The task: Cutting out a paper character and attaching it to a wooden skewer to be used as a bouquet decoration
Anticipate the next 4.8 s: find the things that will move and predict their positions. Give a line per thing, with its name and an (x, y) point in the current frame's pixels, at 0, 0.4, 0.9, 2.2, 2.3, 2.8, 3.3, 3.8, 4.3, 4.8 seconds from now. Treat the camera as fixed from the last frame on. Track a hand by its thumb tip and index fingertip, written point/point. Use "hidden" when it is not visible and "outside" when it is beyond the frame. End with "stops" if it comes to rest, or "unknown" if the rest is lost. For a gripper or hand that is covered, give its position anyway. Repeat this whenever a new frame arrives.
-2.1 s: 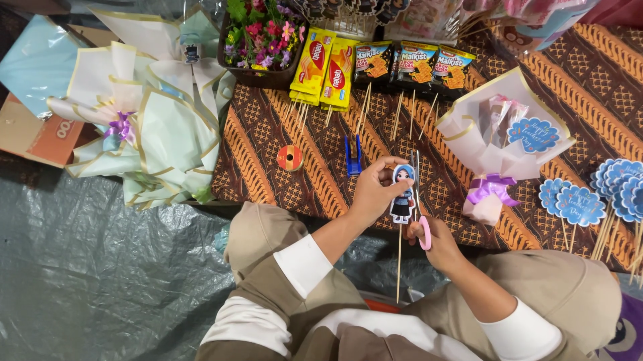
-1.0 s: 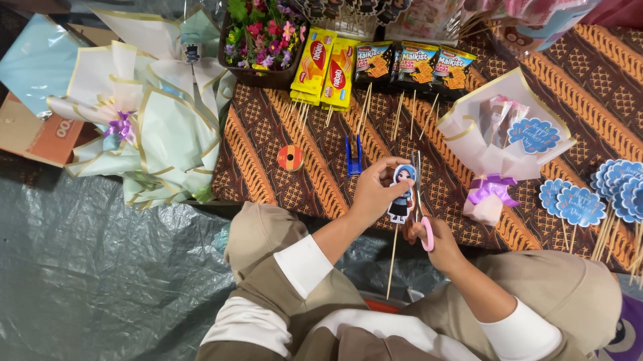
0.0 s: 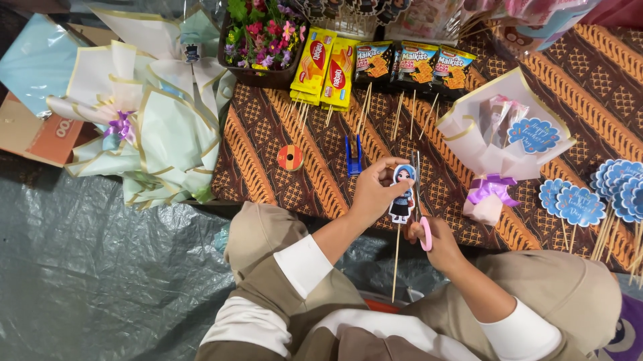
paper girl cutout on a wooden skewer: (402, 200) (403, 199) (402, 199) (409, 195) (414, 198) (415, 201) (427, 191) (412, 196) (384, 179) (385, 184)
pink-handled scissors: (419, 206) (419, 205) (419, 205) (471, 187) (477, 187) (487, 188) (514, 188) (495, 187) (439, 194) (419, 206)
left hand: (410, 183)/(407, 162) (413, 183)/(408, 161) (412, 183)/(407, 160) (418, 193)/(428, 169) (422, 202)/(430, 170) (422, 206)/(428, 169) (439, 259)/(446, 257) (429, 209)/(422, 190) (403, 181)/(385, 168) (407, 184)/(387, 175)
right hand: (409, 221)/(410, 241) (408, 220)/(409, 241) (408, 221)/(411, 241) (429, 201)/(434, 212) (435, 200)/(440, 203) (438, 201)/(440, 205) (465, 192)/(466, 196) (449, 200)/(452, 204) (420, 212)/(418, 233) (404, 229)/(396, 243)

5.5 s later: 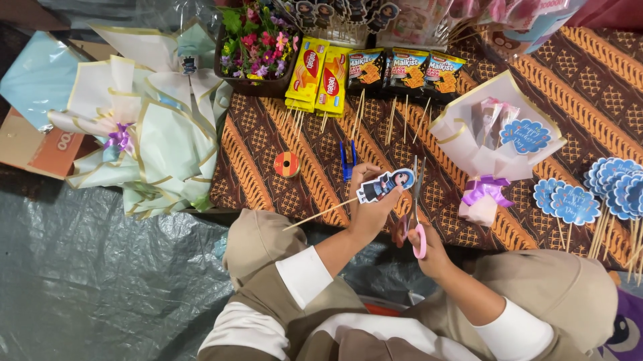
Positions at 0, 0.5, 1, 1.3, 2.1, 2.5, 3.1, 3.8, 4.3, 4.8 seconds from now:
left hand: (401, 189)/(377, 171) (404, 189)/(387, 172) (401, 189)/(395, 176) stops

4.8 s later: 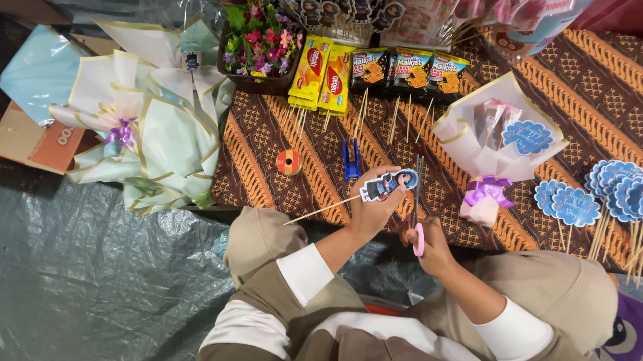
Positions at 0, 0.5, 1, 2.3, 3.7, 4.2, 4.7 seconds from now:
paper girl cutout on a wooden skewer: (384, 186) (383, 184) (383, 184) (380, 173) (384, 179) stops

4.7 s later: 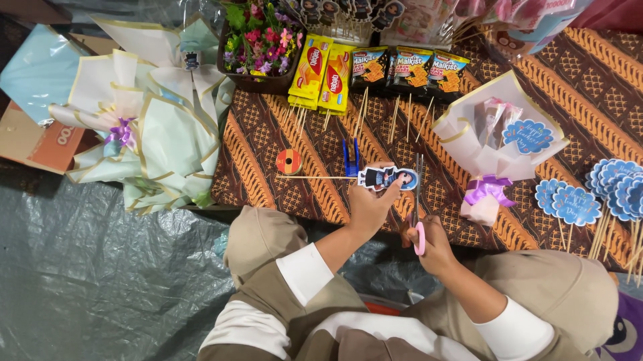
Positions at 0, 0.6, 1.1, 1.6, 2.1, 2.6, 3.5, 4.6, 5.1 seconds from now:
paper girl cutout on a wooden skewer: (383, 178) (381, 171) (381, 171) (380, 168) (379, 165) (379, 163) (379, 159) (378, 156) (377, 154)
left hand: (400, 181)/(391, 167) (398, 178)/(384, 155) (398, 178)/(384, 154) (398, 177)/(382, 153) (396, 173)/(383, 157) (397, 168)/(382, 159) (391, 170)/(365, 145) (389, 168)/(362, 143) (387, 166)/(360, 141)

